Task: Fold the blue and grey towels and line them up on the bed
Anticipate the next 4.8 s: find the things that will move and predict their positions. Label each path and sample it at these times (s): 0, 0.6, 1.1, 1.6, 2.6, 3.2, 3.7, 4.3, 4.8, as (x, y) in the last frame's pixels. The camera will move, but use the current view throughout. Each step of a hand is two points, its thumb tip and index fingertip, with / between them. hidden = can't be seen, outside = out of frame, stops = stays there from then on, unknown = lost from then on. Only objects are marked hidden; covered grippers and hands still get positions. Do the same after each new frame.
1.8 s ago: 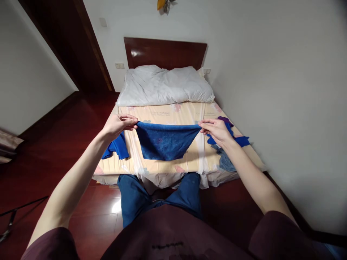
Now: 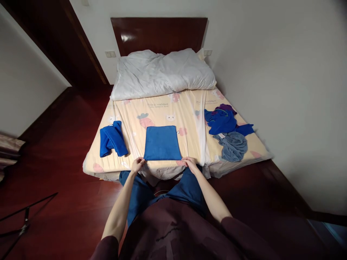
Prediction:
blue square towel: (162, 143) (162, 146) (162, 150) (162, 149) (163, 150) (162, 141) (162, 139) (162, 139) (161, 137)
left hand: (146, 159)/(144, 160) (146, 163)/(144, 161) (147, 159)/(146, 161) (148, 139)/(147, 141) (150, 133)/(150, 133) (148, 124)/(148, 125) (158, 129)/(157, 125) (155, 127)/(151, 123) (157, 146)/(155, 139)
right hand: (181, 159)/(182, 160) (180, 162)/(182, 159) (179, 159)/(182, 157) (173, 138)/(177, 138) (174, 132)/(175, 133) (174, 124)/(174, 123) (162, 128)/(162, 123) (168, 127)/(170, 123) (164, 144)/(165, 138)

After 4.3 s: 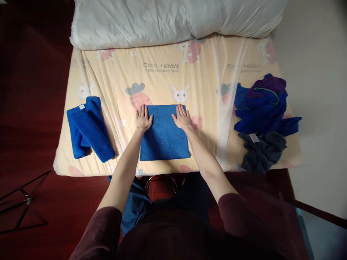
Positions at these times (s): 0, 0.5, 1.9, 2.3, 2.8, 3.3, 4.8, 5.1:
blue square towel: (164, 133) (162, 135) (162, 140) (161, 146) (161, 149) (162, 147) (162, 152) (162, 148)
left hand: (154, 115)/(147, 106) (155, 149)/(153, 137) (142, 164)/(147, 161) (138, 169)/(142, 168) (134, 169)/(141, 162) (138, 167)/(142, 162) (143, 178)/(144, 169) (146, 170)/(148, 160)
right hand: (173, 114)/(177, 106) (166, 147)/(168, 135) (184, 161)/(179, 155) (186, 165)/(181, 162) (186, 167)/(183, 158) (185, 165)/(182, 161) (184, 174)/(182, 166) (181, 167)/(178, 159)

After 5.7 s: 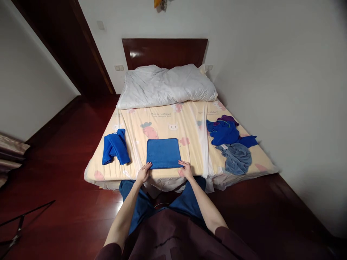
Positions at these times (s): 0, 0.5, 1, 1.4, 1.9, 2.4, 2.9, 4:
left hand: (148, 170)/(153, 164) (147, 168)/(150, 163) (147, 170)/(149, 169) (147, 171)/(149, 169) (147, 166)/(147, 170) (148, 165)/(147, 169) (153, 173)/(156, 166) (149, 171)/(155, 165)
right hand: (183, 167)/(178, 163) (183, 167)/(179, 161) (184, 172)/(180, 167) (184, 172)/(180, 167) (182, 164)/(184, 170) (182, 163)/(183, 169) (180, 170)/(177, 165) (179, 168)/(174, 163)

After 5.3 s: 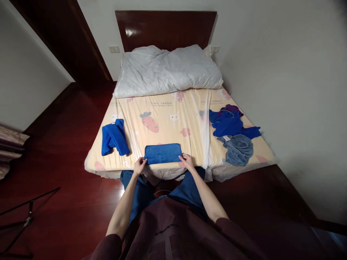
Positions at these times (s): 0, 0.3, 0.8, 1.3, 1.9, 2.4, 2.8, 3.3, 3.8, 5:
left hand: (147, 159)/(146, 160) (146, 158)/(144, 158) (149, 164)/(150, 159) (147, 161)/(152, 154) (144, 163)/(146, 158) (145, 159)/(144, 158) (145, 157)/(144, 157) (156, 166)/(158, 158) (154, 162)/(154, 154) (146, 158)/(142, 157)
right hand: (179, 156)/(180, 157) (179, 155)/(180, 155) (180, 160)/(178, 156) (179, 159)/(175, 152) (181, 162)/(179, 157) (180, 157)/(180, 157) (179, 155)/(181, 155) (168, 162)/(166, 155) (172, 160)/(171, 152) (176, 154)/(179, 156)

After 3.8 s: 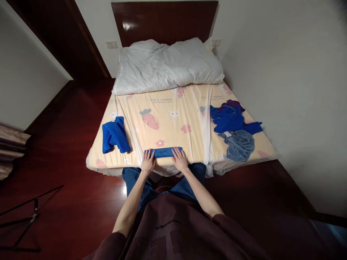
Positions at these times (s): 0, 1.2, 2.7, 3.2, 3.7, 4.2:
blue square towel: (163, 152) (167, 152) (139, 134) (133, 134) (133, 134) (127, 131)
left hand: (155, 159)/(154, 151) (147, 155)/(142, 154) (132, 154)/(126, 152) (159, 190)/(162, 190) (157, 150)/(159, 149) (136, 141)/(142, 140)
right hand: (172, 157)/(172, 148) (177, 151)/(180, 153) unknown

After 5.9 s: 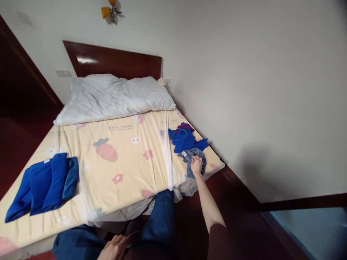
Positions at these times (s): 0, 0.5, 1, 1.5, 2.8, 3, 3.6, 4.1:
grey towel: (195, 162) (136, 199) (109, 239) outside (102, 224) (106, 206) (124, 194) (132, 198)
left hand: (125, 245)/(131, 244) (125, 218)/(127, 202) outside outside outside outside (8, 235)/(17, 229) (25, 236)/(31, 233)
right hand: (193, 160)/(191, 157) (130, 208)/(124, 213) (121, 223)/(117, 230) (143, 252)/(140, 249) (169, 179)/(171, 177) (172, 168)/(173, 166) (179, 167)/(182, 164) (182, 166)/(186, 163)

